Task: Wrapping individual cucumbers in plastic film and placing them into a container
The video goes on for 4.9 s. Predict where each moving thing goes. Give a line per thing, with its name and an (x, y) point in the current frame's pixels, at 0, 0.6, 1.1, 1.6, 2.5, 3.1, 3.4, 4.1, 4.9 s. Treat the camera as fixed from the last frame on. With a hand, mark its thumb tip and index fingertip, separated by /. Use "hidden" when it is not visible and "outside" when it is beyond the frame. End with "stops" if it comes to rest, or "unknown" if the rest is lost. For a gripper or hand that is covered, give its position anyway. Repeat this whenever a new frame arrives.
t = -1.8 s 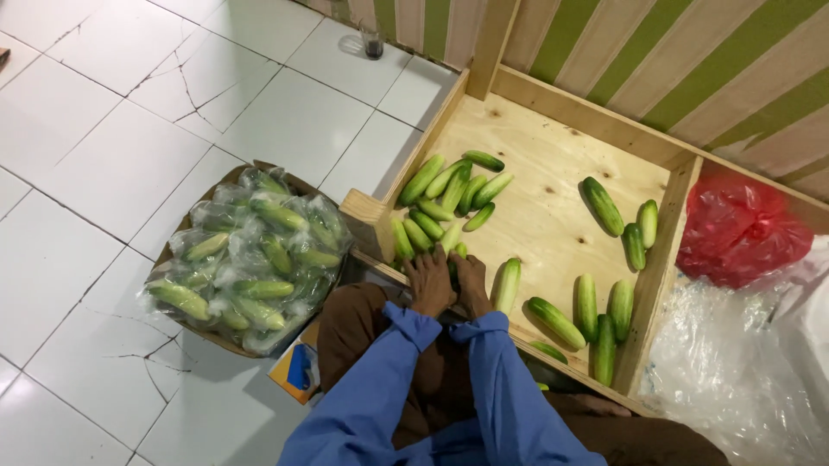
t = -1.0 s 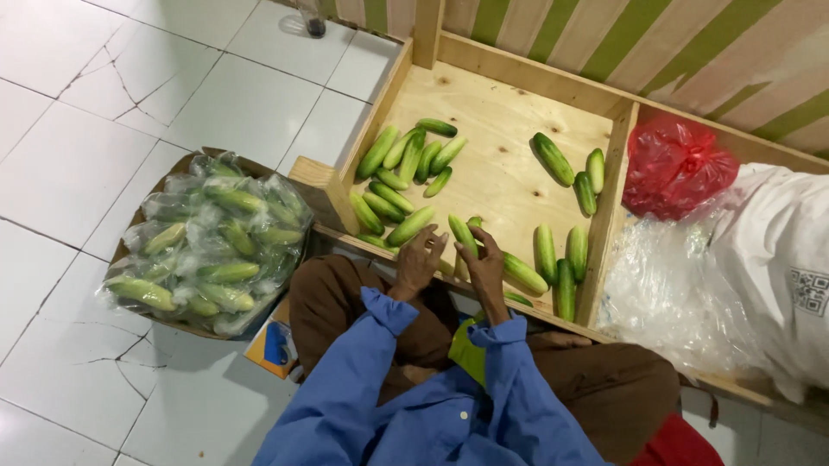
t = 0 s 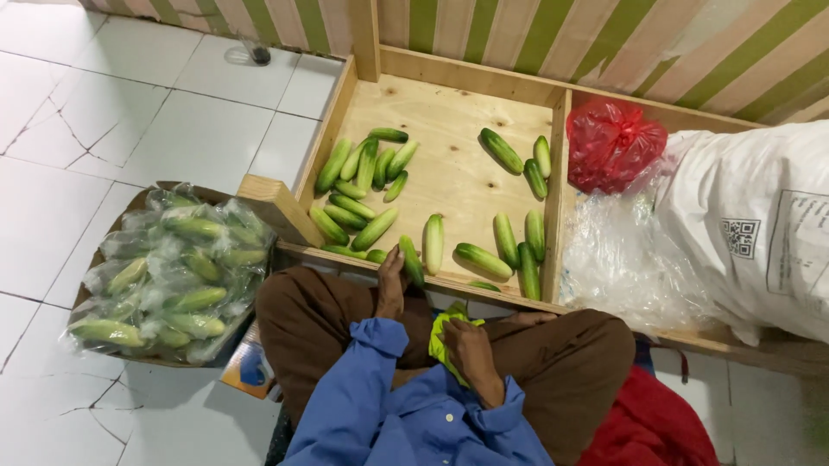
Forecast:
small green cucumber: (411, 260) (440, 272) (470, 309) (487, 317) (497, 284) (492, 260) (543, 259) (548, 265) (527, 218)
yellow-green cloth: (447, 337) (469, 309) (489, 278) (502, 288) (494, 319) (478, 319) stops
small clear plastic bag: hidden hidden hidden hidden hidden hidden hidden (606, 256) (561, 240)
left hand: (404, 253)/(405, 241) (439, 262)/(438, 249) (472, 279)/(482, 268) (487, 282)/(488, 273) (492, 281)/(499, 280) (488, 241)/(500, 252) (552, 251)/(549, 254) (562, 257)/(553, 259) (556, 231)/(534, 226)
right hand: (440, 336)/(443, 327) (489, 310)/(492, 296) (491, 300)/(495, 283) (507, 302)/(509, 288) (492, 302)/(484, 309) (533, 283)/(534, 281) (577, 262)/(594, 248) (578, 272)/(578, 271) (561, 261)/(571, 252)

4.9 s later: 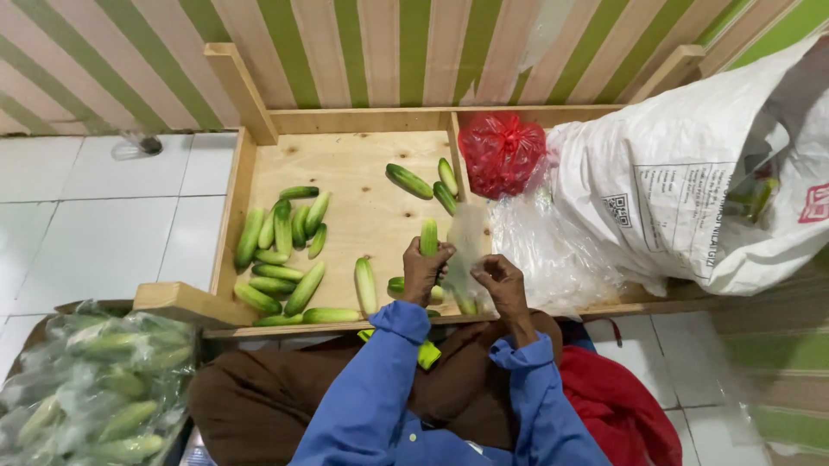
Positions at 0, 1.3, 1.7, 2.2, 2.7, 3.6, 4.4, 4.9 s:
small green cucumber: (429, 242) (394, 258) (377, 268) (351, 263) (371, 268) (412, 268) (399, 310) (399, 335)
small clear plastic bag: (466, 252) (425, 259) (410, 275) (382, 272) (356, 290) (359, 286) (339, 298) (343, 308)
left hand: (456, 248)/(438, 247) (418, 266)/(409, 264) (402, 274)/(394, 273) (381, 260)/(374, 262) (390, 271)/(385, 262) (373, 285)/(359, 280) (367, 320)/(361, 322) (362, 329)/(359, 330)
right hand: (471, 272)/(478, 262) (469, 243)/(482, 224) (432, 232)/(433, 232) (409, 246)/(410, 247) (368, 280)/(378, 265) (388, 284)/(406, 253) (397, 319)/(401, 299) (395, 345)/(400, 314)

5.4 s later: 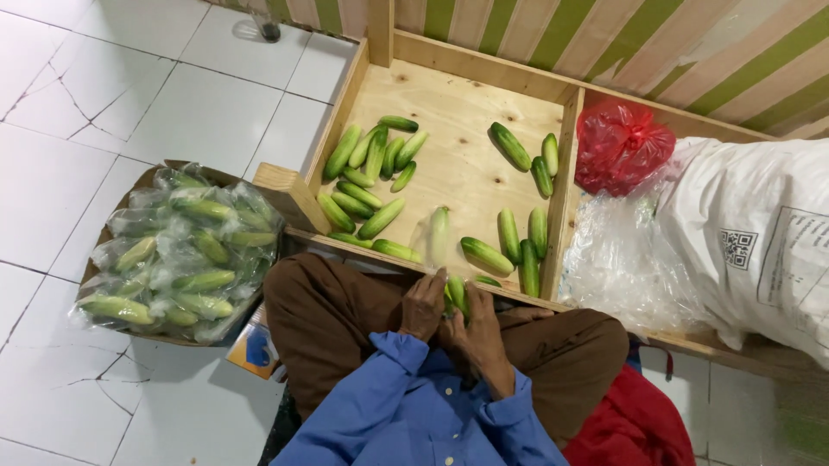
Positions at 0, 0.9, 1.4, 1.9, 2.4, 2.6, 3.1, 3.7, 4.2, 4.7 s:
small green cucumber: (456, 293) (437, 277) (434, 262) (437, 258) (457, 259) (472, 264) (487, 273) (475, 265) (480, 265) (473, 271)
small clear plastic bag: (437, 243) (429, 247) (431, 247) (435, 250) (460, 244) (475, 252) (491, 256) (482, 256) stops
left hand: (445, 281)/(445, 271) (439, 287)/(447, 286) (426, 259)/(429, 251) (420, 248)/(421, 239) (460, 251)/(444, 216) (475, 258)/(473, 232) (488, 260)/(475, 256) (476, 248)/(476, 232) (478, 245)/(473, 237) (477, 237)/(482, 236)
right hand: (456, 312)/(464, 284) (445, 298)/(456, 290) (449, 269)/(454, 272) (452, 255)/(452, 247) (478, 236)/(474, 237) (496, 243)/(493, 242) (522, 245)/(515, 248) (501, 245)/(502, 238) (509, 249)/(509, 238) (508, 245)/(510, 240)

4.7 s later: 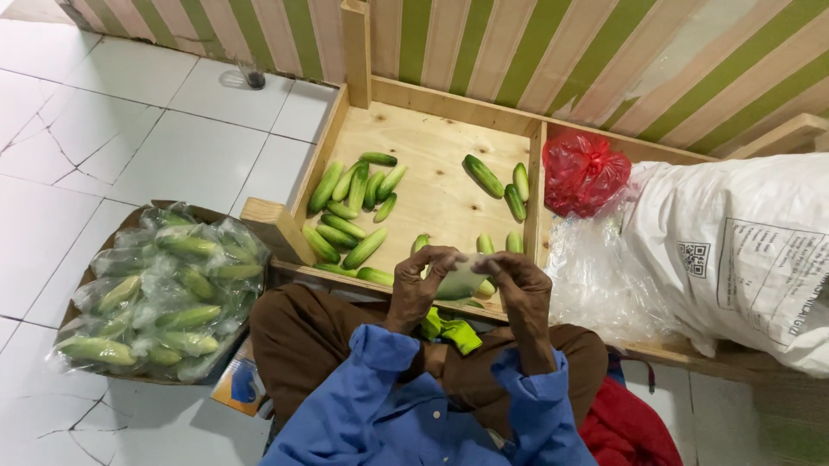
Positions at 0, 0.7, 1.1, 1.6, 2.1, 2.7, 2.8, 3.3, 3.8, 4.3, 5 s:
small green cucumber: (455, 289) (444, 305) (454, 279) (451, 311) (456, 308) (456, 304) (453, 303) (441, 308) (428, 334) (441, 313) (438, 298)
small clear plastic bag: (460, 277) (450, 287) (456, 273) (452, 299) (460, 296) (459, 297) (456, 295) (446, 301) (435, 323) (441, 303) (440, 292)
left hand: (456, 256)/(461, 255) (442, 249)/(448, 250) (457, 261)/(450, 257) (467, 273)/(446, 264) (467, 279)/(468, 276) (472, 275)/(455, 263) (470, 275)/(455, 265) (466, 286)/(461, 276) (457, 284)/(460, 273) (444, 273)/(446, 273) (458, 269)/(456, 267)
right hand: (485, 263)/(486, 257) (486, 262)/(487, 258) (477, 265)/(480, 259) (468, 282)/(472, 268) (477, 274)/(484, 267) (473, 282)/(478, 273) (468, 287)/(475, 274) (465, 293)/(468, 286) (459, 292)/(462, 283) (476, 281)/(474, 255) (462, 271)/(464, 266)

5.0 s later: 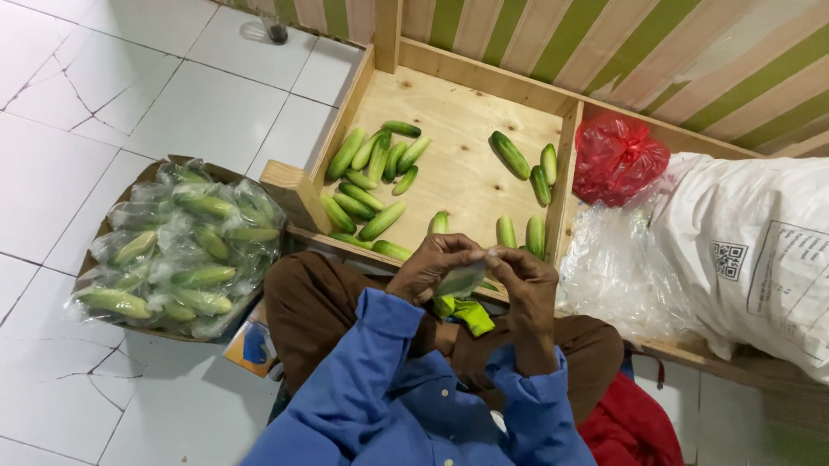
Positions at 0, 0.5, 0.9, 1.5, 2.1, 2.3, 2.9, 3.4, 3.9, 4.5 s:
small green cucumber: (460, 282) (478, 232) (458, 266) (459, 268) (458, 257) (453, 244) (455, 226) (457, 255) (457, 265) (460, 269)
small clear plastic bag: (462, 277) (481, 230) (458, 274) (459, 278) (460, 263) (456, 251) (455, 234) (456, 255) (459, 260) (461, 263)
left hand: (483, 254)/(480, 252) (438, 238)/(451, 249) (456, 278)/(461, 291) (460, 297)/(459, 301) (467, 274)/(469, 270) (459, 279)/(459, 278) (459, 265)/(451, 260) (451, 279)/(451, 266) (463, 251)/(470, 248) (459, 250)/(462, 243)
right hand: (487, 258)/(491, 252) (491, 223)/(494, 217) (461, 309)/(460, 306) (469, 317)/(469, 315) (469, 290)/(471, 286) (460, 290)/(463, 284) (456, 270)/(456, 265) (457, 272)/(457, 270) (466, 256)/(465, 256) (467, 250)/(470, 244)

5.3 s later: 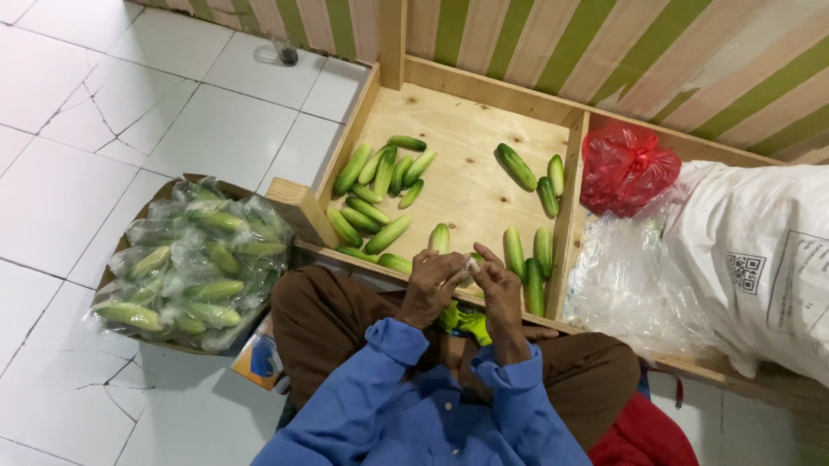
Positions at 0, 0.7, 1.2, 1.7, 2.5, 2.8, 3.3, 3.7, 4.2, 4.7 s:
small green cucumber: (464, 277) (432, 294) (413, 303) (400, 303) (255, 271) (249, 267) stops
small clear plastic bag: (466, 271) (430, 284) (412, 290) (397, 295) (250, 273) (246, 267) stops
left hand: (469, 272)/(468, 258) (413, 262)/(412, 268) (399, 262)/(400, 269) (381, 281)/(380, 276) (218, 250)/(220, 268) (217, 251)/(217, 261) (222, 250)/(213, 255) (220, 254)/(217, 256) (298, 256)/(300, 246) (399, 247)/(404, 241)
right hand: (469, 265)/(465, 273) (436, 273)/(438, 253) (409, 274)/(405, 277) (402, 281)/(402, 283) (258, 283)/(258, 258) (250, 286)/(242, 270) (260, 282)/(249, 266) (256, 283)/(255, 268) (298, 280)/(298, 275) (410, 263)/(409, 246)

